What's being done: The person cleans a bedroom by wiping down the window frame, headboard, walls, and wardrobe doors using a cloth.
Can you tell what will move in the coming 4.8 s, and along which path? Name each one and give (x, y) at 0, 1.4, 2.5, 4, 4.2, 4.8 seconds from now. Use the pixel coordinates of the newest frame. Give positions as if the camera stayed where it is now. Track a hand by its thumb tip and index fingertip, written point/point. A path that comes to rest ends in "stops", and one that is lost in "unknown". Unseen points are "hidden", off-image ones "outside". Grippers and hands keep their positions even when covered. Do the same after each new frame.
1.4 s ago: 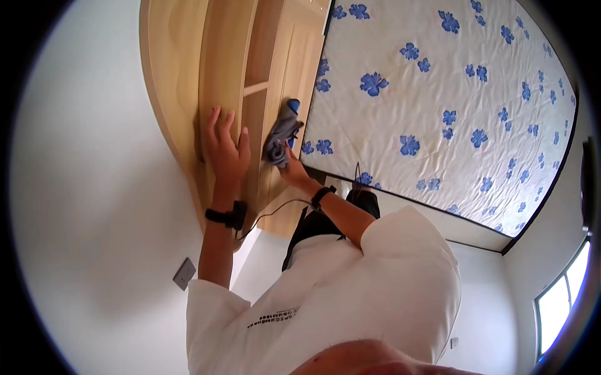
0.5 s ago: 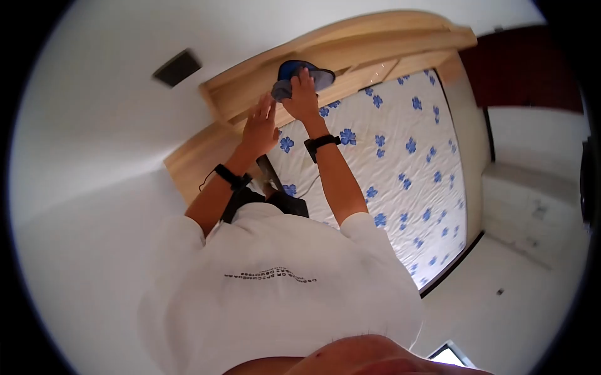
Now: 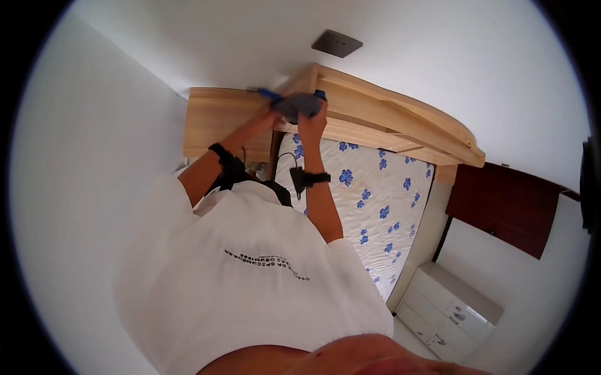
gray and blue cleaning cloth: (297, 105) (305, 83) (275, 328) outside outside outside
left hand: (281, 99)/(284, 101) (300, 80)/(308, 81) (288, 338)/(287, 334) outside outside outside
right hand: (306, 96)/(319, 91) (307, 86)/(319, 77) (270, 323)/(266, 321) outside outside outside

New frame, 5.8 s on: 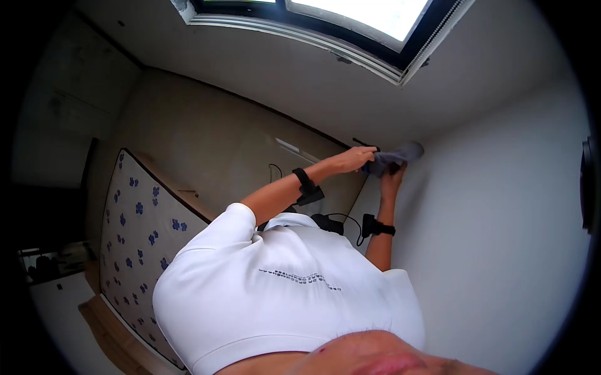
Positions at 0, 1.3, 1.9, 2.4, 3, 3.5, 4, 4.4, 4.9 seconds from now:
gray and blue cleaning cloth: (391, 158) (259, 27) (227, 22) (231, 23) outside (193, 2) outside (189, 9) outside
left hand: (374, 151)/(373, 154) (253, 33)/(260, 35) (212, 28)/(227, 29) (229, 27)/(234, 33) outside (192, 6)/(195, 5) outside (194, 11)/(197, 12) outside
right hand: (384, 155)/(398, 145) (260, 34)/(256, 26) (229, 31)/(221, 24) (224, 35)/(221, 32) (178, 4)/outside (186, 17)/(190, 6) (182, 10)/outside (186, 15)/(189, 7) (194, 4)/outside

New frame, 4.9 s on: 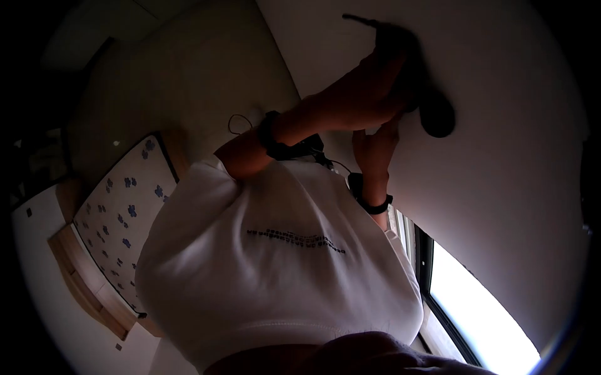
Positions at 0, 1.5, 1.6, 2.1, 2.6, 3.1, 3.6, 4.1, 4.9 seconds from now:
gray and blue cleaning cloth: (415, 75) (362, 24) (351, 21) outside outside outside outside outside hidden
left hand: (405, 92)/(405, 53) (360, 35)/(363, 22) (345, 33)/(350, 40) outside outside outside outside outside unknown
right hand: (362, 109)/(399, 84) (354, 37)/(361, 14) (347, 35)/(354, 13) outside outside outside outside outside unknown

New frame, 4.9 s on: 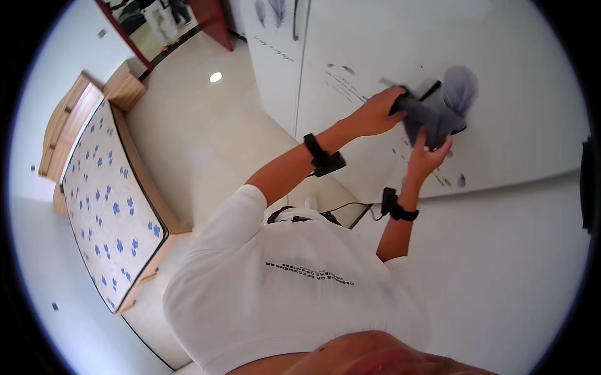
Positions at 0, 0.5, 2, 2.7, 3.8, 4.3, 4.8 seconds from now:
gray and blue cleaning cloth: (427, 118) (432, 98) (407, 119) (427, 172) (414, 197) (433, 194) (426, 203)
white wardrobe door with feather decal and black handle: (460, 117) (460, 117) (459, 121) (470, 164) (452, 179) (468, 175) (463, 180)
left hand: (413, 111)/(412, 88) (410, 106)/(413, 90) (397, 112)/(398, 114) (422, 166)/(425, 146) (378, 189)/(373, 192) (403, 182)/(411, 176) (403, 187)/(407, 182)
right hand: (430, 118)/(450, 119) (419, 99)/(437, 96) (406, 118)/(414, 117) (437, 169)/(453, 167) (396, 185)/(422, 196) (420, 191)/(443, 199) (426, 199)/(449, 204)

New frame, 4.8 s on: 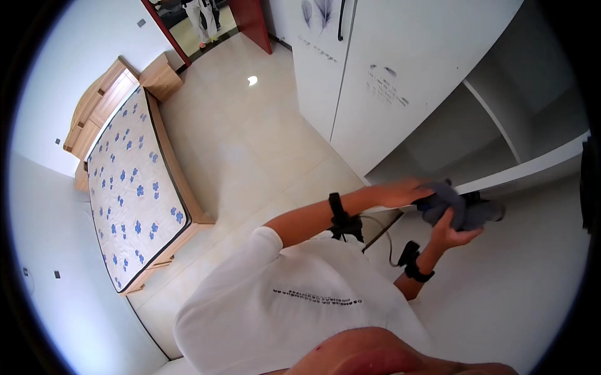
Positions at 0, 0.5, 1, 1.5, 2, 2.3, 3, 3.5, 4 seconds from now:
gray and blue cleaning cloth: (457, 206) (427, 208) (442, 208) (375, 110) (344, 13) (344, 16) (343, 15) (413, 25) (453, 74)
white wardrobe door with feather decal and black handle: (493, 185) (479, 184) (470, 175) hidden hidden hidden hidden hidden hidden
left hand: (436, 187)/(439, 184) (408, 196)/(411, 197) (411, 191)/(415, 192) (362, 107)/(368, 115) (327, 5)/outside (330, 24)/(328, 19) (339, 15)/(333, 15) (405, 22)/(401, 9) (427, 71)/(431, 65)
right hand: (457, 202)/(480, 208) (428, 203)/(449, 209) (425, 196)/(440, 197) (378, 105)/(385, 93) (344, 18)/(351, 6) (340, 25)/(345, 10) (339, 25)/(344, 13) (434, 36)/(445, 31) (473, 79)/(482, 76)

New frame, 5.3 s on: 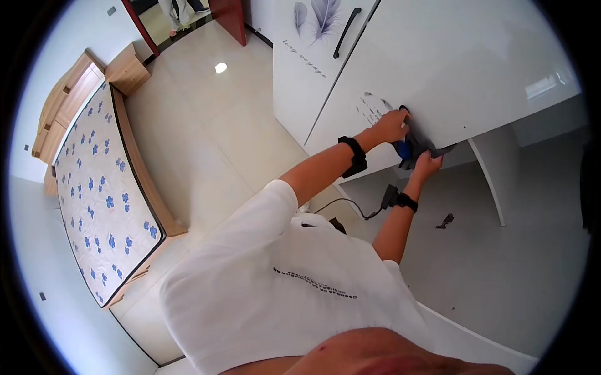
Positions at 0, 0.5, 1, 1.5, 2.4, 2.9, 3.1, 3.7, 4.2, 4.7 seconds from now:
gray and blue cleaning cloth: (414, 146) (439, 172) (447, 364) (440, 319) (418, 219) (440, 182) (427, 177) (427, 161) (433, 161) (389, 113)
white wardrobe door with feather decal and black handle: (465, 345) (465, 345) (465, 345) (465, 345) (475, 229) (485, 195) (487, 180) (486, 170) stops
left hand: (408, 126)/(409, 117) (460, 134)/(456, 136) (454, 340)/(480, 327) (416, 320)/(444, 312) (405, 212)/(407, 209) (425, 179)/(426, 174) (415, 179)/(413, 174) (418, 163)/(420, 151) (422, 158)/(426, 147) (362, 69)/(358, 65)
right hand: (430, 148)/(438, 142) (430, 174)/(441, 172) (446, 371)/outside (453, 323)/(457, 324) (408, 216)/(424, 212) (429, 176)/(442, 175) (419, 172)/(429, 171) (420, 163)/(432, 164) (426, 165)/(434, 169) (393, 118)/(402, 112)

